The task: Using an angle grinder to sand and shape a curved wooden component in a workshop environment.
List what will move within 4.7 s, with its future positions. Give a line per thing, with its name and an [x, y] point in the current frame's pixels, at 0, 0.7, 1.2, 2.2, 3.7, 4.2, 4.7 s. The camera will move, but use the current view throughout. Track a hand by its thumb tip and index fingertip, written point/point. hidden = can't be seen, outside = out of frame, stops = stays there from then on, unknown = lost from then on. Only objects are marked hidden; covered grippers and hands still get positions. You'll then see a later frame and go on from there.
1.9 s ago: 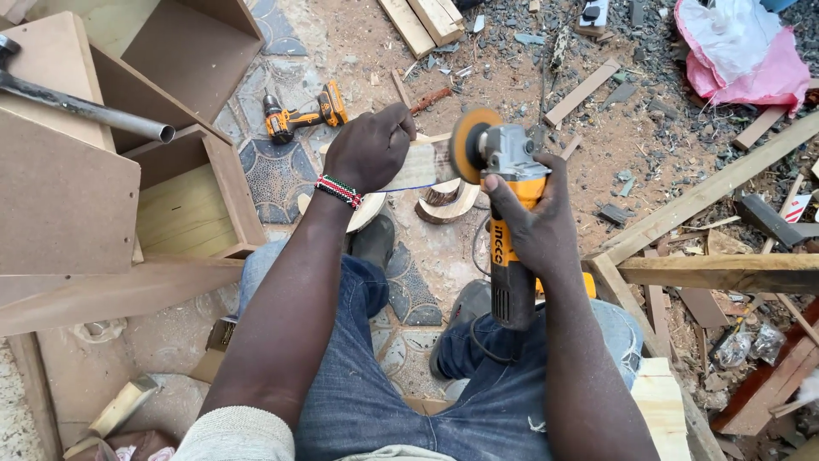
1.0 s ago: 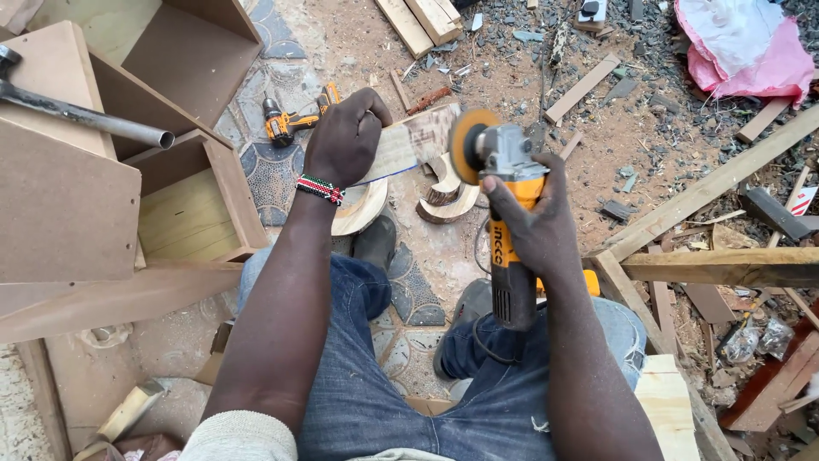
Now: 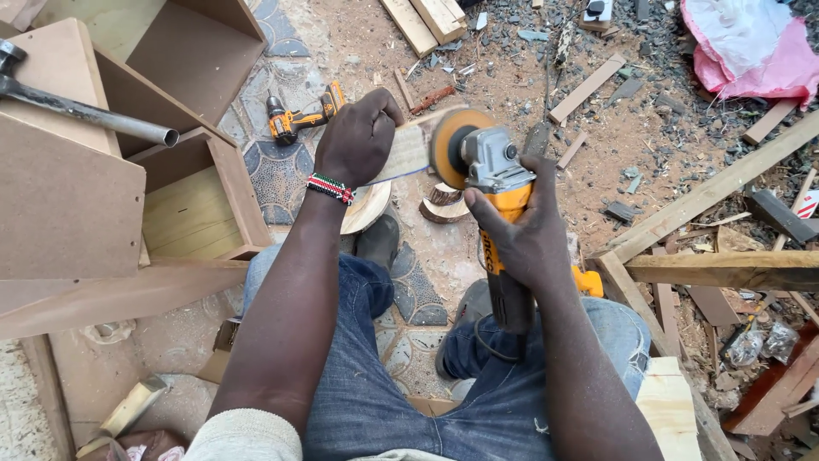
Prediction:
orange angle grinder: [502, 205] [537, 205] [535, 202] [502, 208] stops
long curved wooden piece: [403, 151] [404, 148] [397, 151] [403, 168] [403, 159] [396, 152] [399, 152]
left hand: [381, 122]/[397, 125] [424, 122]/[406, 137] [396, 100]/[393, 143] [402, 115]/[388, 154] [389, 106]/[383, 153] [380, 99]/[377, 146] [381, 100]/[379, 147]
right hand: [462, 196]/[517, 160] [537, 159]/[561, 164] [542, 159]/[562, 169] [486, 178]/[520, 163] [496, 176]/[525, 165] [491, 177]/[523, 165] [480, 182]/[519, 167]

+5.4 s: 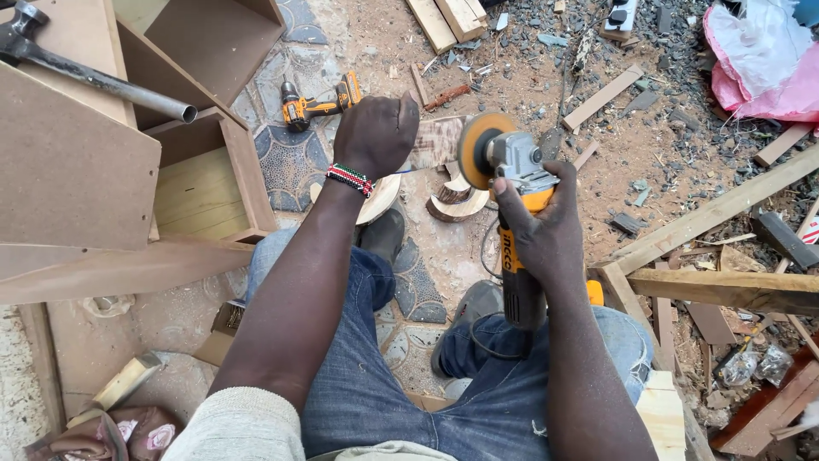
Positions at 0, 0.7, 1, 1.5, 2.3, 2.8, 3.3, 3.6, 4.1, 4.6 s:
orange angle grinder: [520, 206] [529, 203] [529, 202] [522, 210] [534, 209] [519, 215] [525, 217] [525, 217] [519, 218] [514, 224]
long curved wooden piece: [420, 147] [426, 154] [428, 155] [426, 153] [420, 157] [418, 167] [418, 157] stops
left hand: [405, 92]/[401, 138] [413, 102]/[404, 144] [417, 102]/[405, 145] [414, 98]/[401, 145] [411, 103]/[395, 148] [417, 107]/[394, 151] [409, 103]/[388, 151] [403, 103]/[384, 150] [406, 95]/[390, 144] [403, 97]/[387, 149]
right hand: [496, 182]/[539, 169] [505, 174]/[552, 165] [507, 169]/[548, 163] [513, 179]/[544, 170] [526, 170]/[545, 168] [511, 180]/[526, 174] [516, 176]/[528, 174] [520, 181]/[535, 172] [512, 183]/[531, 174] [504, 193]/[522, 176]

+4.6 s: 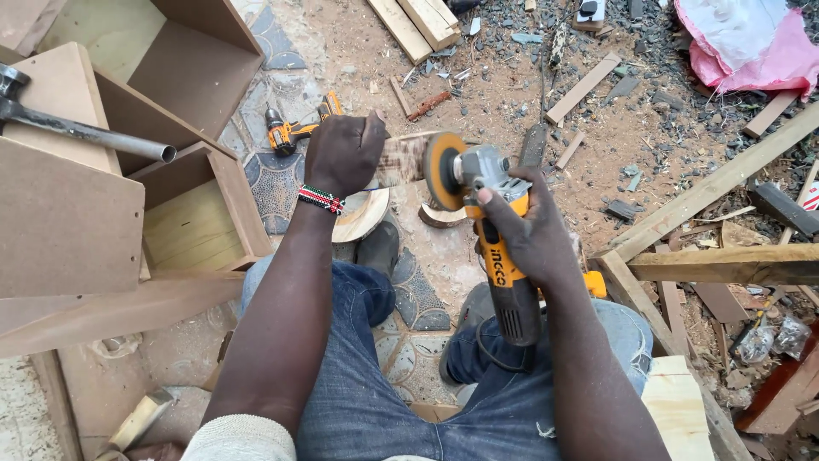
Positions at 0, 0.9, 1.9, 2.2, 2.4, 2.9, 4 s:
orange angle grinder: [496, 223] [544, 211] [523, 209] [512, 208] [505, 210] [515, 207] [524, 213]
long curved wooden piece: [390, 164] [422, 171] [382, 135] [386, 130] [386, 126] [380, 118] [381, 110]
left hand: [373, 110]/[365, 162] [426, 160]/[430, 141] [445, 178]/[424, 133] [445, 185]/[440, 132] [446, 183]/[442, 129] [437, 177]/[442, 123] [407, 178]/[444, 138]
right hand: [481, 193]/[500, 174] [558, 160]/[565, 174] [523, 172]/[544, 165] [506, 178]/[535, 162] [485, 190]/[523, 162] [499, 182]/[540, 155] [509, 185]/[531, 169]

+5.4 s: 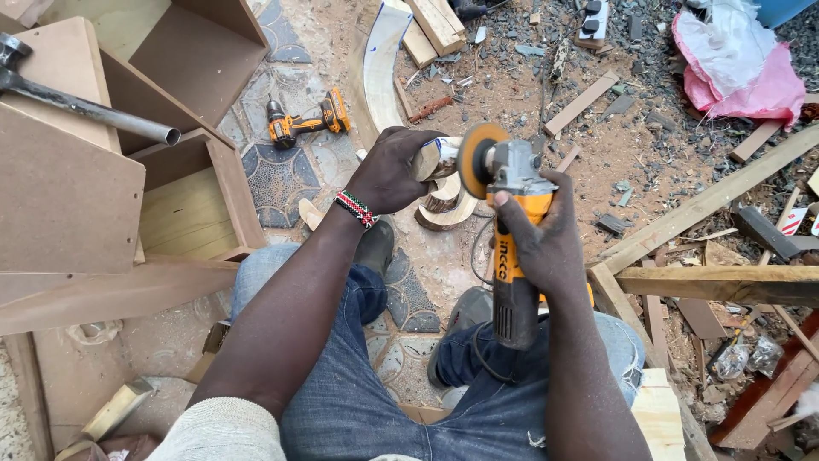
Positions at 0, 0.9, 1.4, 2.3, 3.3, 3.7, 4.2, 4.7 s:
long curved wooden piece: [386, 115] [384, 121] [377, 128] [387, 137] [401, 113] stops
left hand: [429, 188]/[440, 137] [428, 187]/[440, 135] [434, 188]/[438, 140] [446, 196]/[455, 151] [442, 189]/[449, 132] [439, 189]/[452, 133] [435, 190]/[452, 138] [432, 194]/[452, 146]
right hand: [502, 195]/[534, 174] [492, 200]/[531, 172] [503, 197]/[540, 176] [484, 212]/[533, 182] [524, 201]/[561, 174] [515, 202]/[556, 178] [514, 205]/[551, 179] [501, 213]/[547, 180]

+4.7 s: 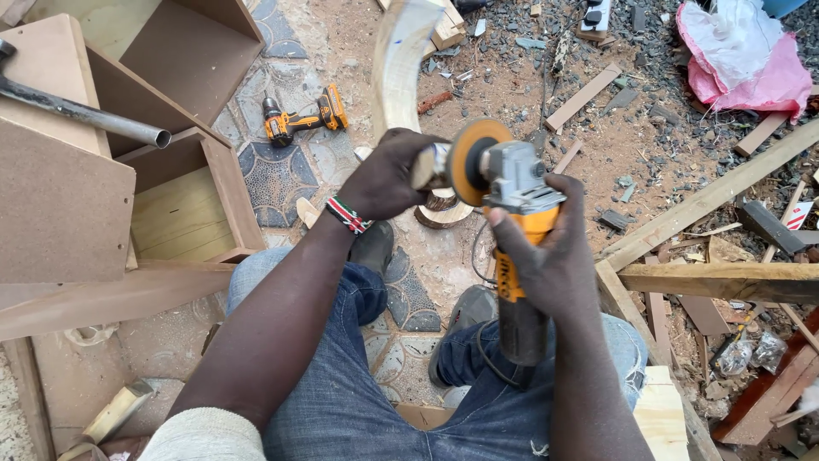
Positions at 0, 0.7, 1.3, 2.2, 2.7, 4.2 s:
orange angle grinder: [518, 228] [525, 225] [522, 226] [530, 222] [521, 226] [522, 246]
long curved wooden piece: [395, 115] [388, 110] [384, 109] [384, 107] [388, 112] [384, 98]
left hand: [429, 195]/[449, 147] [433, 186]/[443, 128] [430, 185]/[443, 126] [424, 187]/[436, 132] [430, 191]/[444, 134] [413, 166]/[450, 154]
right hand: [498, 215]/[545, 181] [515, 209]/[550, 179] [496, 211]/[546, 181] [515, 198]/[555, 175] [495, 211]/[545, 182] [504, 225]/[527, 199]

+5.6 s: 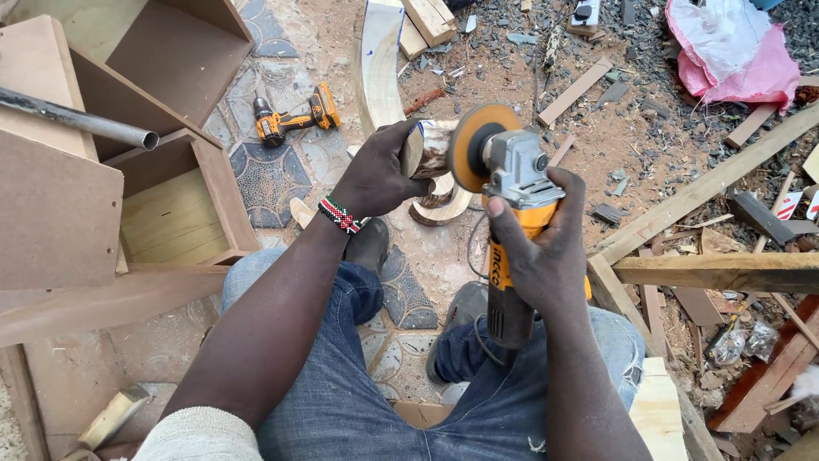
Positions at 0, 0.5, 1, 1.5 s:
orange angle grinder: [516, 218] [546, 217] [523, 218] [508, 225]
long curved wooden piece: [384, 113] [384, 114] [381, 126] [375, 132]
left hand: [427, 191]/[433, 136] [424, 183]/[428, 133] [440, 187]/[440, 137] [443, 193]/[449, 138]
right hand: [494, 203]/[541, 174] [548, 189]/[582, 170] [504, 197]/[552, 171] [492, 209]/[535, 178]

